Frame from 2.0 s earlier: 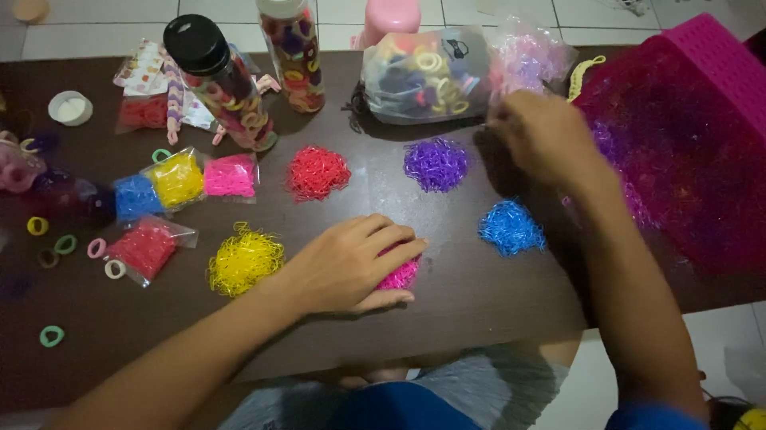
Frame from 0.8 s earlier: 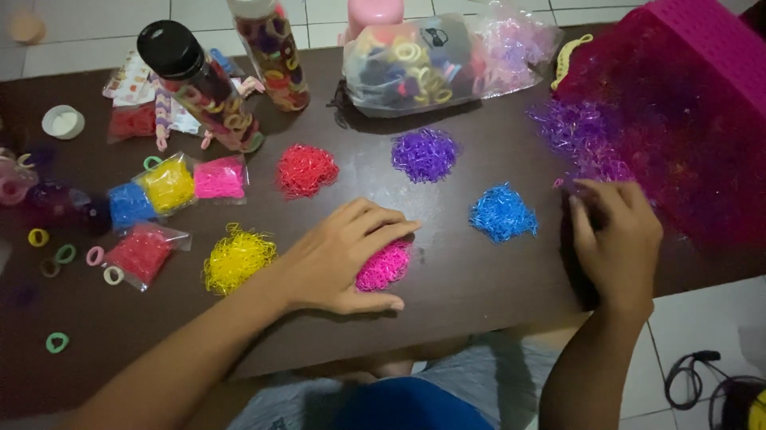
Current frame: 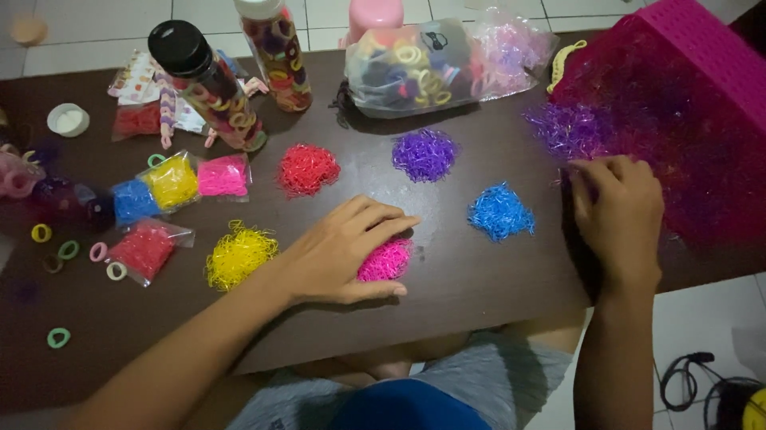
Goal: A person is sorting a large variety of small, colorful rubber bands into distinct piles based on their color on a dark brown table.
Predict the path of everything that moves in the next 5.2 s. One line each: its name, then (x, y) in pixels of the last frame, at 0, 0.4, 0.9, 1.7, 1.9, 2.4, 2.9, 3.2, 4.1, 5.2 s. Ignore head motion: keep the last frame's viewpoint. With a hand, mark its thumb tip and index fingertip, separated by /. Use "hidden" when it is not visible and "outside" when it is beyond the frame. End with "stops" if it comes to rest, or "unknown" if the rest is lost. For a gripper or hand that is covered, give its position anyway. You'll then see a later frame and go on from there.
small pink rubber band: (559, 180) (552, 182) (435, 258) hidden hidden hidden hidden hidden hidden hidden
left hand: (405, 294)/(419, 220) (387, 238)/(394, 176) (427, 284)/(430, 261) (385, 237)/(386, 231) (382, 233)/(387, 219) (421, 301)/(350, 215) (360, 226)/(327, 158) (316, 230)/(297, 154) (349, 209)/(350, 214) (292, 169)/(284, 163)
right hand: (574, 175)/(573, 164) (555, 183)/(564, 177) (431, 264)/(434, 258) (430, 267)/(432, 245) (427, 267)/(429, 246) (421, 274)/(426, 250) (467, 247)/(464, 246) (459, 244)/(451, 244) (418, 273)/(418, 254) (414, 277)/(415, 254)

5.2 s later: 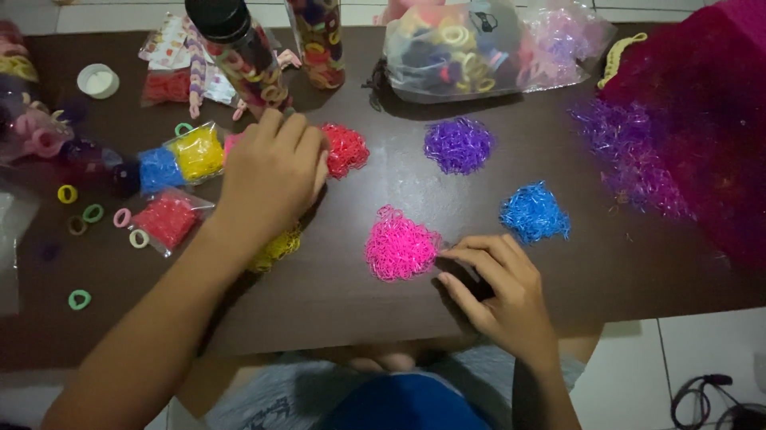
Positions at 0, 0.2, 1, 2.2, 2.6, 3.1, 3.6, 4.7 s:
left hand: (320, 150)/(313, 144) (320, 143)/(312, 133) (431, 292)/(428, 199) (423, 285)/(444, 232) (425, 298)/(438, 228) (428, 306)/(439, 295) (337, 278)/(348, 262) (369, 284)/(363, 277)
right hand: (439, 276)/(443, 252) (439, 278)/(443, 254) (448, 267)/(453, 257) (614, 221)/(621, 213) (620, 217)/(632, 217) (446, 298)/(437, 292) (436, 301)/(434, 290) (436, 295)/(446, 288)

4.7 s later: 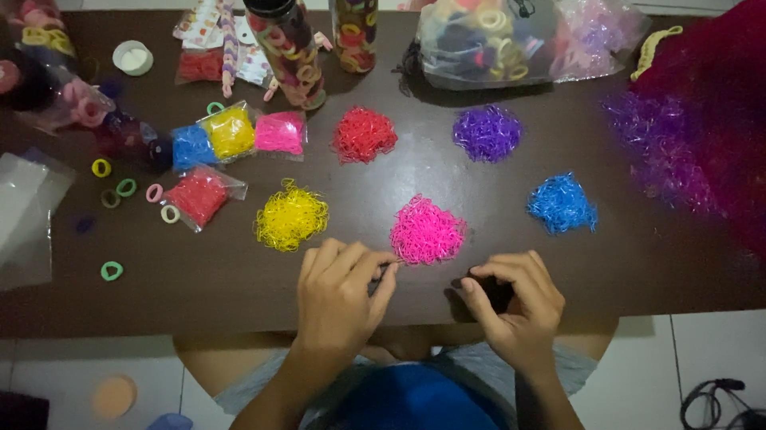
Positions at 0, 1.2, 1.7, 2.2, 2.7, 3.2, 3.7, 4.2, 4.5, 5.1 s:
left hand: (396, 266)/(391, 259) (325, 240)/(263, 179) (321, 241)/(286, 186) (315, 247)/(305, 197) (318, 243)/(292, 189) (340, 248)/(321, 198) (344, 245)/(320, 195) stops
right hand: (464, 279)/(474, 272) (630, 263)/(644, 256) (661, 244)/(663, 240) (655, 245)/(656, 241) (655, 242)/(662, 235) (678, 226)/(691, 220) (706, 143)/(701, 145) (689, 164)/(673, 149) (673, 167)/(660, 147) (690, 139)/(685, 112)

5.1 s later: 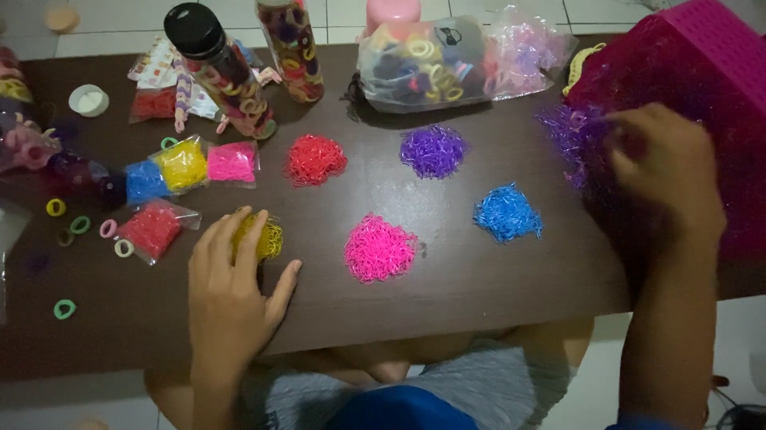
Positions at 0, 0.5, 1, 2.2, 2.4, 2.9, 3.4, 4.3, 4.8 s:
left hand: (293, 261)/(263, 215) (294, 261)/(262, 215) (293, 261)/(261, 217) (292, 263)/(260, 216) (293, 263)/(259, 216) (292, 264)/(259, 217) (290, 262)/(258, 216) (290, 261)/(258, 216) (451, 246)/(444, 213)
right hand: (614, 143)/(606, 118) (604, 195)/(590, 165) (571, 163)/(566, 142) (630, 138)/(619, 118) (607, 147)/(613, 123) (582, 147)/(596, 130) (589, 137)/(594, 133) (586, 147)/(594, 142) (504, 183)/(513, 190)

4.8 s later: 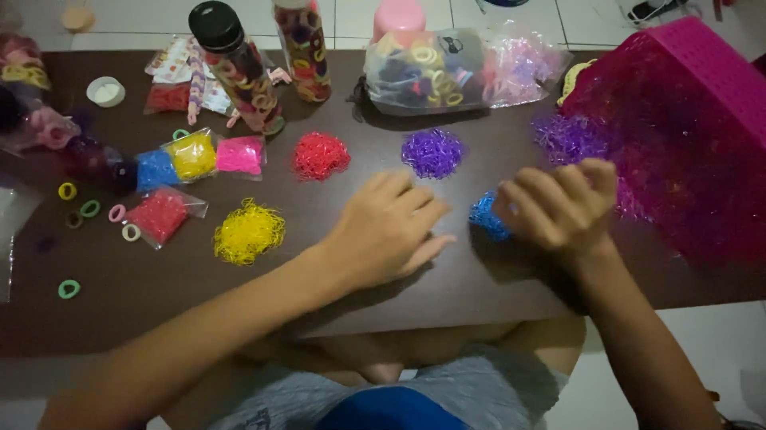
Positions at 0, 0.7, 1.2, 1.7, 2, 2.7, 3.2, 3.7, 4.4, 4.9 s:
small translucent rubber band: (499, 199) (445, 179) (536, 85) hidden hidden hidden hidden hidden hidden hidden
left hand: (451, 239)/(445, 208) (434, 184)/(424, 186) (334, 143)/(323, 149) (323, 139)/(313, 132) (326, 139)/(325, 116) (338, 150)/(339, 137) (412, 300)/(432, 240) (409, 269)/(417, 211) (400, 241)/(406, 190) (401, 238)/(403, 189)
right hand: (502, 184)/(510, 191) (470, 161)/(475, 172) (535, 117)/(540, 101) (536, 118)/(534, 109) (526, 122)/(530, 118) (506, 112)/(502, 107) (598, 123)/(585, 121) (556, 169)/(555, 158) (556, 158)/(548, 148) (534, 171)/(524, 167)

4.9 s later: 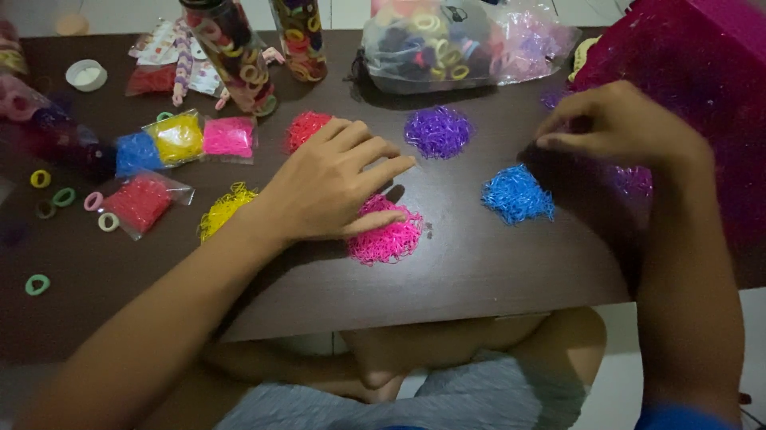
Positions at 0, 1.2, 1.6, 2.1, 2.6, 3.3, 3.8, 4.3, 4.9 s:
small pink rubber band: hidden hidden (462, 158) (417, 200) hidden hidden hidden hidden hidden
small translucent rubber band: hidden hidden hidden hidden hidden hidden hidden (546, 98) (414, 169)
left hand: (408, 219)/(409, 161) (370, 157)/(365, 102) (383, 174)/(382, 127) (378, 168)/(382, 129) (376, 168)/(376, 131) (388, 283)/(424, 224) (387, 280)/(421, 217) (405, 247)/(420, 197) (409, 187)/(400, 173)
right hand: (550, 145)/(539, 143) (563, 117)/(558, 110) (471, 152)/(466, 157) (412, 194)/(427, 193) (452, 135)/(454, 147) (605, 120)/(589, 120) (568, 116)/(568, 106) (551, 95)/(541, 93) (422, 171)/(430, 168)

